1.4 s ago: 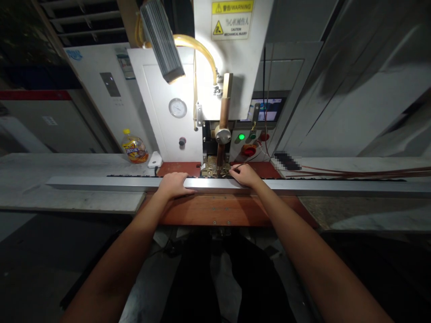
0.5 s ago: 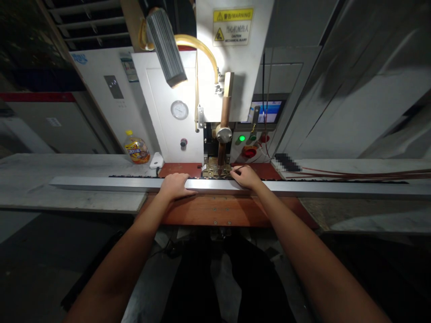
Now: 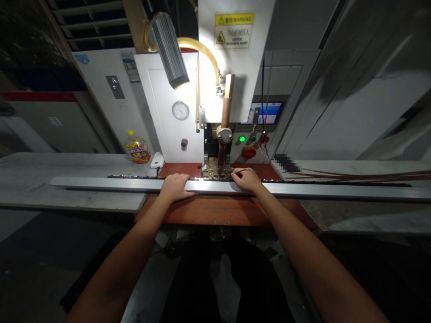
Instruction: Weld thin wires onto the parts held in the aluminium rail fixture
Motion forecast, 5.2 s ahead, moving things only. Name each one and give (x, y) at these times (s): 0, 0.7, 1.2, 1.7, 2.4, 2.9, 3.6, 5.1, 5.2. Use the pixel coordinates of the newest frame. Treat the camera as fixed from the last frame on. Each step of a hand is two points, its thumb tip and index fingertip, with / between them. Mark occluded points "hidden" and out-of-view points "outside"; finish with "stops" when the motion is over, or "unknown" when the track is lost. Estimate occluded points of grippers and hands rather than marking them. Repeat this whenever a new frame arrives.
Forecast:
thin copper-coloured wire: (240, 171) (241, 172) (242, 173) (244, 173) (246, 173) (247, 173) (248, 173) stops
left hand: (195, 193)/(188, 182) (196, 193)/(189, 183) (197, 193)/(191, 182) (200, 194)/(193, 181) (202, 193)/(195, 181) (203, 193)/(195, 181) stops
right hand: (233, 174)/(230, 176) (234, 174)/(231, 178) (235, 175)/(233, 178) (237, 175)/(235, 177) (240, 175)/(237, 178) (240, 174)/(238, 178) (241, 174)/(239, 178) stops

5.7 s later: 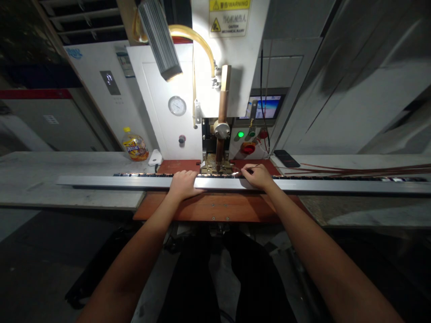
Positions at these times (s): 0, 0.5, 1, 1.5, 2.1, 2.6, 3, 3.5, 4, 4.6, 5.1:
thin copper-coloured wire: (249, 168) (249, 166) (248, 165) (248, 164) (248, 163) (240, 162) stops
left hand: (204, 190)/(197, 178) (205, 189)/(197, 177) (205, 190)/(197, 177) (206, 190)/(197, 177) (206, 190)/(196, 178) (206, 190)/(196, 178) (206, 190)/(196, 178) (207, 190)/(197, 178) (200, 188)/(196, 177) (195, 188)/(190, 177) (196, 188)/(188, 177)
right hand: (242, 169)/(240, 173) (242, 168)/(239, 173) (241, 167)/(240, 172) (242, 167)/(240, 171) (241, 166)/(241, 171) (234, 164)/(233, 170) (230, 166)/(229, 171) stops

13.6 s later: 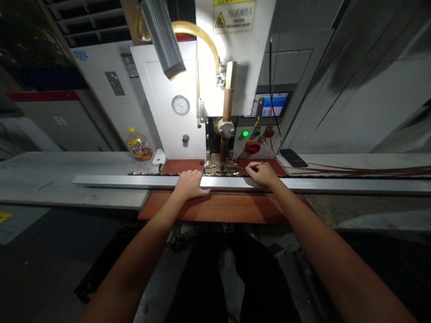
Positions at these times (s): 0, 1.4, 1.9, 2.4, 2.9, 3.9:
thin copper-coloured wire: (253, 166) (253, 164) (253, 164) (252, 162) (248, 161) (242, 164)
right hand: (247, 168)/(245, 173) (245, 167)/(244, 172) (245, 167)/(244, 172) (245, 165)/(245, 170) (241, 163)/(240, 169) (234, 167)/(234, 173)

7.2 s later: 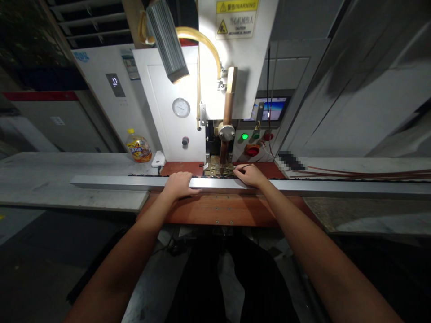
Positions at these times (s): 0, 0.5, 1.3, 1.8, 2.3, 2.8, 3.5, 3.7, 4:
thin copper-coloured wire: (242, 167) (243, 168) (244, 171) (245, 171) (245, 171) (248, 171) (250, 171) stops
right hand: (235, 171)/(234, 176) (235, 172)/(234, 176) (236, 173)/(234, 177) (237, 173)/(235, 177) (239, 173)/(236, 177) (240, 172)/(238, 177) (243, 172)/(241, 177) stops

